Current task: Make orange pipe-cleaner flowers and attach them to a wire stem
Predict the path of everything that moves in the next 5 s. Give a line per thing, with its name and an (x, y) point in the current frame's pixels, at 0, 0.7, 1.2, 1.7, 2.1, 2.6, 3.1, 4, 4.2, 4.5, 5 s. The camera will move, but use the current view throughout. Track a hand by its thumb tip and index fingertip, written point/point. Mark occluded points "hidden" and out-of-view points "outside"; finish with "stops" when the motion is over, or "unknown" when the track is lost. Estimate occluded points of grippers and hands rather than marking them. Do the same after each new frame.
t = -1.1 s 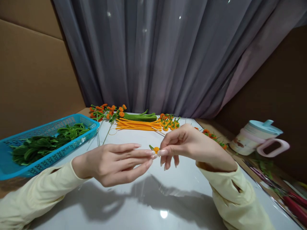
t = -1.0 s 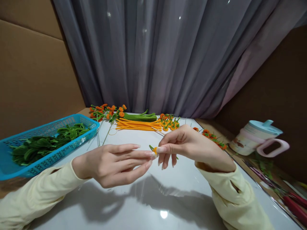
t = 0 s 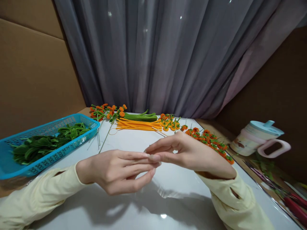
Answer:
orange pipe-cleaner flower with green stem: (151, 150) (151, 150) (151, 150) (151, 150) (151, 150) (154, 153) (154, 160) stops
left hand: (142, 177)/(151, 175) (143, 193)/(149, 193) (144, 187)/(151, 186) (145, 186)/(151, 182) (147, 183)/(146, 180) (136, 176)/(136, 178) (135, 172)/(137, 176) stops
right hand: (152, 159)/(145, 157) (146, 172)/(142, 177) (144, 167)/(142, 173) (146, 163)/(142, 169) (152, 145)/(151, 149) (162, 154)/(154, 150) (158, 156)/(154, 152) stops

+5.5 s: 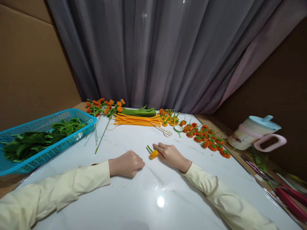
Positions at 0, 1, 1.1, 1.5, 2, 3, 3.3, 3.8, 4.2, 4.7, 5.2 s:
orange pipe-cleaner flower with green stem: (154, 154) (151, 159) (150, 156) (149, 155) (148, 157) (146, 154) (144, 150) (145, 149) (146, 150) (147, 153) (147, 154)
left hand: (133, 167)/(135, 171) (150, 158)/(151, 154) (149, 157)/(151, 152) (149, 156)/(152, 153) (151, 155)/(149, 155) (149, 150)/(148, 150) (145, 147)/(147, 146) (145, 146)/(148, 146) (146, 147)/(149, 145) (147, 146)/(151, 159) (148, 146)/(148, 162)
right hand: (158, 151)/(153, 146) (159, 161)/(152, 151) (157, 161)/(152, 153) (153, 158)/(152, 164) (153, 163)/(151, 166) (158, 156)/(155, 159) (161, 152)/(163, 163) (161, 149)/(160, 150) (158, 158)/(152, 153) (152, 153)/(150, 154) (152, 156)/(149, 151)

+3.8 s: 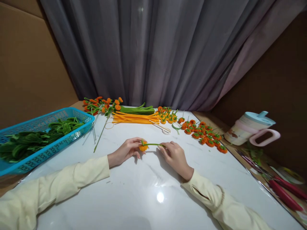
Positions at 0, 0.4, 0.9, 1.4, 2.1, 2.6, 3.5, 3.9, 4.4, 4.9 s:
orange pipe-cleaner flower with green stem: (143, 146) (145, 147) (147, 150) (147, 151) (149, 153) (149, 152) (148, 150) (148, 151) stops
left hand: (144, 144)/(146, 143) (144, 145)/(148, 143) (146, 144)/(150, 156) (146, 143)/(147, 158) (149, 151)/(148, 159) (149, 153)/(149, 155) (151, 154)/(149, 155) (148, 156)/(148, 155) stops
right hand: (160, 146)/(159, 147) (157, 155)/(151, 150) (151, 150)/(149, 151) (151, 153)/(148, 148) (154, 153)/(146, 148) (154, 155)/(148, 148) (154, 153)/(150, 148) (152, 155)/(150, 153) stops

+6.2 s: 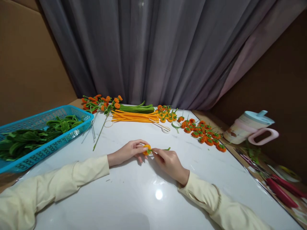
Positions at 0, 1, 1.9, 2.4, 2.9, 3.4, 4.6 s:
orange pipe-cleaner flower with green stem: (148, 150) (145, 146) (145, 148) (145, 147) (145, 147) (145, 144) (142, 141)
thin wooden stick: (160, 126) (162, 123) (149, 146) (151, 148) (151, 148) (151, 144) (152, 144)
left hand: (149, 148)/(150, 147) (146, 146)/(147, 140) (147, 147)/(148, 141) (147, 146)/(147, 140) (145, 141)/(148, 143) stops
right hand: (156, 153)/(152, 153) (164, 123)/(158, 122) (152, 150)/(149, 154) (154, 150)/(147, 153) (154, 151)/(147, 155) (154, 148)/(150, 154) (148, 145)/(147, 152)

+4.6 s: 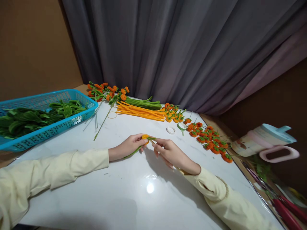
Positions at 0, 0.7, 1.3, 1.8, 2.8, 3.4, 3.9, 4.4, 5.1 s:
orange pipe-cleaner flower with green stem: (146, 139) (145, 139) (147, 147) (145, 150) (152, 144) stops
thin wooden stick: (156, 144) (158, 136) (172, 143) stops
left hand: (150, 141)/(150, 143) (146, 136)/(151, 140) (148, 143)/(146, 147) (150, 141)/(146, 152) (153, 145)/(149, 147) (149, 144)/(152, 142) (149, 142)/(151, 141) (149, 143)/(152, 143) (153, 143)/(154, 141)
right hand: (152, 144)/(150, 151) (161, 136)/(158, 137) (156, 150)/(149, 147) (156, 151)/(149, 147) (157, 148)/(156, 146) (155, 148)/(154, 147) (156, 147)/(153, 144) (158, 150)/(155, 148) (161, 146)/(155, 150)

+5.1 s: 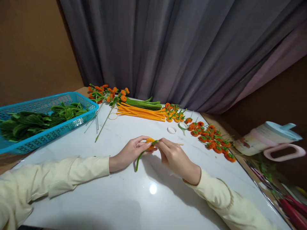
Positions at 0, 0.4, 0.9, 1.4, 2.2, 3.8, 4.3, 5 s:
orange pipe-cleaner flower with green stem: (151, 144) (150, 144) (153, 146) (151, 146) (151, 146) (150, 145) (150, 139) (151, 131)
left hand: (154, 144)/(155, 141) (152, 145)/(154, 142) (155, 143)/(155, 147) (156, 150)/(158, 150) (148, 143)/(154, 144) (150, 139)/(155, 146) unknown
right hand: (162, 147)/(155, 151) (155, 146)/(156, 150) (159, 148)/(156, 150) (159, 151)/(155, 152) (157, 149)/(158, 150) (162, 151)/(151, 139) unknown

